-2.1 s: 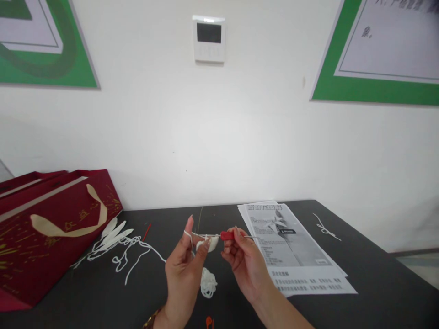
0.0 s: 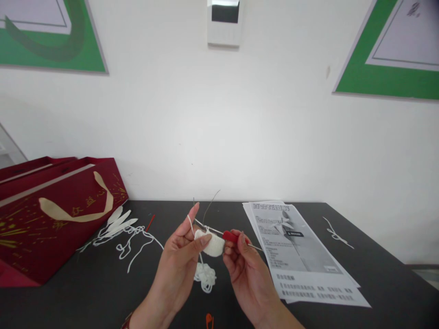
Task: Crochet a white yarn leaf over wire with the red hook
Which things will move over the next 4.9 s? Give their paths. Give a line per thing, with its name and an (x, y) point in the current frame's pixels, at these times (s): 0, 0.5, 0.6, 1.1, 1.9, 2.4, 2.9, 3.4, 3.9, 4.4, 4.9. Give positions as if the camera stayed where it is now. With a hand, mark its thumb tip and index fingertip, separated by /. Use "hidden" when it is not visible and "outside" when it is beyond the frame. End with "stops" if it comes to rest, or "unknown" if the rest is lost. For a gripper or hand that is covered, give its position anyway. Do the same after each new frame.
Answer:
red-handled crochet hook: (233, 238) (237, 235) (241, 236) (257, 248) (255, 273) (246, 239) (245, 240) (244, 243) (261, 251) (262, 274) (235, 279)
white crocheted leaf on wire: (210, 243) (214, 248) (216, 256) (215, 270) (212, 263) (218, 267) (217, 269) (220, 275) (221, 282) (218, 275) (209, 248)
left hand: (207, 233)/(196, 205) (213, 238)/(210, 212) (215, 244)/(214, 216) (223, 258)/(212, 219) (215, 254)/(209, 219) (224, 254)/(214, 216) (225, 256)/(214, 219) (226, 263)/(218, 222) (229, 269)/(222, 227) (222, 265)/(217, 225) (213, 242)/(204, 214)
right hand: (238, 237)/(235, 232) (245, 231)/(240, 230) (249, 229)/(244, 231) (265, 238)/(255, 246) (247, 278)/(239, 274) (250, 225)/(245, 232) (248, 227)/(245, 235) (247, 227)/(244, 236) (267, 238)/(258, 251) (254, 277)/(245, 276) (234, 284)/(221, 273)

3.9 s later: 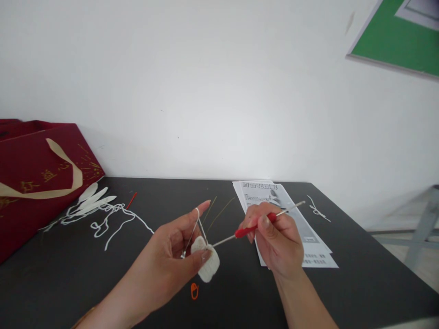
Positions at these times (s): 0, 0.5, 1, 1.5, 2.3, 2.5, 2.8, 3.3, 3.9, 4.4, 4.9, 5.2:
red-handled crochet hook: (254, 227) (254, 251) (222, 256) (225, 236) (231, 247) (239, 250) (259, 241) (246, 218) (232, 213) (229, 246) (233, 223) (229, 237)
white crocheted leaf on wire: (206, 259) (203, 251) (195, 225) (201, 218) (204, 220) (205, 225) (208, 237) (209, 247) (203, 222) (203, 217) (200, 222) (201, 216)
left hand: (216, 246)/(210, 202) (208, 241)/(205, 201) (199, 218)/(190, 190) (197, 215)/(185, 183) (205, 218)/(199, 184) (206, 221)/(202, 188) (212, 233)/(211, 195) (212, 244)/(215, 204) (201, 226)/(205, 201) (200, 216)/(189, 184) (197, 220)/(188, 181) (200, 214)/(189, 183)
right hand: (261, 213)/(250, 226) (244, 255)/(234, 254) (221, 260)/(206, 251) (229, 242)/(215, 237) (228, 249)/(218, 241) (233, 253)/(224, 247) (251, 241)/(241, 240) (254, 202)/(246, 213) (239, 204)/(231, 207) (225, 247)/(215, 234) (235, 224)/(227, 218) (226, 237)/(218, 225)

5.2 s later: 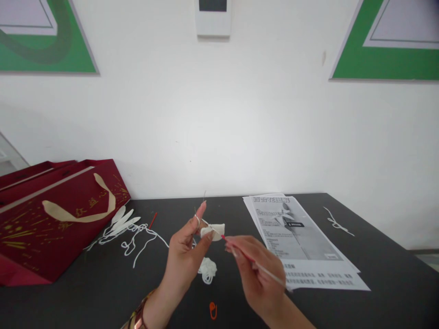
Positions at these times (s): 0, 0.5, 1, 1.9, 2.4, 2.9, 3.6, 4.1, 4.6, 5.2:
red-handled crochet hook: (237, 250) (232, 260) (247, 245) (255, 255) (258, 254) (258, 249) (245, 232) (244, 230) (244, 234) (251, 235)
white crocheted leaf on wire: (213, 232) (211, 239) (204, 250) (196, 280) (196, 289) (200, 293) (215, 250) (210, 244) (205, 263) (205, 273)
left hand: (212, 231)/(202, 203) (205, 237)/(205, 204) (200, 243)/(202, 204) (189, 270)/(216, 223) (189, 279)/(222, 233) (195, 284)/(224, 236) (214, 250)/(219, 229) (214, 240)/(215, 224) (205, 256)/(216, 225) (204, 265)/(220, 231)
right hand: (235, 251)/(227, 239) (238, 270)/(223, 263) (251, 248)/(245, 242) (263, 260)/(252, 258) (266, 257)/(258, 258) (264, 245)/(257, 246) (250, 222)/(246, 226) (250, 222)/(245, 225) (249, 224)/(245, 230) (256, 232)/(251, 235)

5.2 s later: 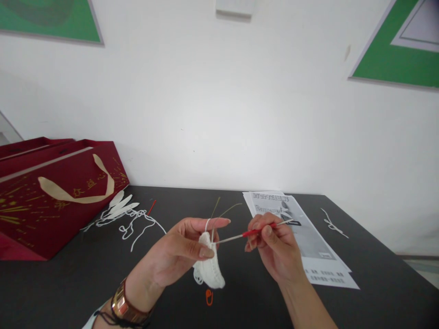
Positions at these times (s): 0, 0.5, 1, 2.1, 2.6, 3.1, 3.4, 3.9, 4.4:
red-handled crochet hook: (259, 229) (246, 223) (244, 224) (244, 221) (255, 224) (244, 223) (242, 222) (239, 222) (245, 221)
white crocheted leaf on wire: (211, 262) (217, 238) (211, 232) (212, 227) (214, 234) (210, 229) (210, 228) (215, 225) (215, 224)
left hand: (210, 255)/(226, 223) (220, 234)/(221, 213) (218, 228)/(219, 213) (217, 225)/(211, 201) (217, 230)/(215, 205) (219, 229)/(222, 211) (216, 224)/(215, 204) stops
right hand: (264, 226)/(259, 229) (252, 216)/(247, 217) (250, 215)/(244, 219) (250, 215)/(244, 215) (260, 216)/(254, 222) (249, 215)/(243, 217) (248, 214)/(243, 217) (245, 217)/(241, 217) (250, 215)/(244, 216)

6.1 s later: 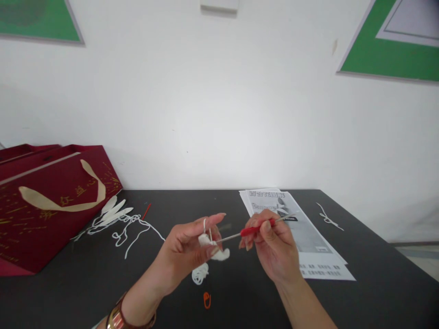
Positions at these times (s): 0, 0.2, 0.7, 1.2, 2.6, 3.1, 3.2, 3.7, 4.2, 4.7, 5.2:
red-handled crochet hook: (255, 228) (258, 229) (262, 232) (260, 232) (240, 225) (237, 223) (236, 223) (236, 222) (233, 222) (235, 243) (232, 250)
white crocheted leaf on wire: (214, 248) (212, 243) (208, 250) (207, 253) (209, 238) (207, 232) (206, 232) (206, 231) (205, 226) (209, 228) (200, 232)
left hand: (217, 249)/(221, 218) (216, 247)/(222, 221) (214, 247)/(219, 214) (214, 249)/(219, 214) (211, 234)/(211, 218) (210, 229)/(210, 213) (211, 229)/(211, 214) (210, 226)/(204, 197) (210, 224)/(206, 202) (208, 220)/(203, 196) (200, 226)/(202, 194)
right hand: (262, 221)/(257, 228) (262, 222)/(257, 228) (268, 229)/(260, 233) (270, 229)/(262, 232) (245, 217)/(239, 217) (242, 216)/(236, 216) (243, 215)/(236, 217) (242, 215)/(237, 216) (241, 215)/(235, 215) (230, 246)/(221, 232) (235, 256)/(223, 251)

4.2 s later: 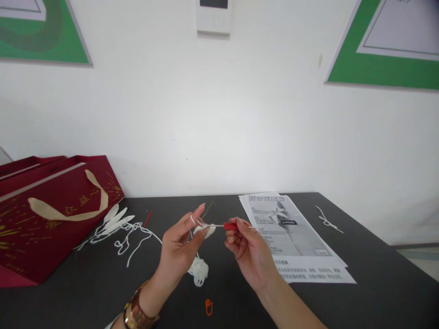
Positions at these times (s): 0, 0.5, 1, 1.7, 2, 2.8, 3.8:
red-handled crochet hook: (232, 227) (233, 247) (230, 253) (232, 246) (238, 233) (229, 253) (243, 250)
white crocheted leaf on wire: (205, 231) (208, 233) (200, 238) (209, 239) (210, 237) (204, 240) (184, 249)
left hand: (210, 229)/(205, 208) (208, 226)/(202, 202) (200, 232)/(202, 200) (214, 232)/(206, 205) (212, 234)/(204, 207) (205, 232)/(208, 205) (188, 243)/(201, 208)
right hand: (239, 219)/(234, 220) (229, 250)/(220, 237) (234, 260)/(221, 255) (231, 248)/(224, 236) (242, 227)/(234, 226) (234, 265)/(221, 255) (246, 253)/(237, 248)

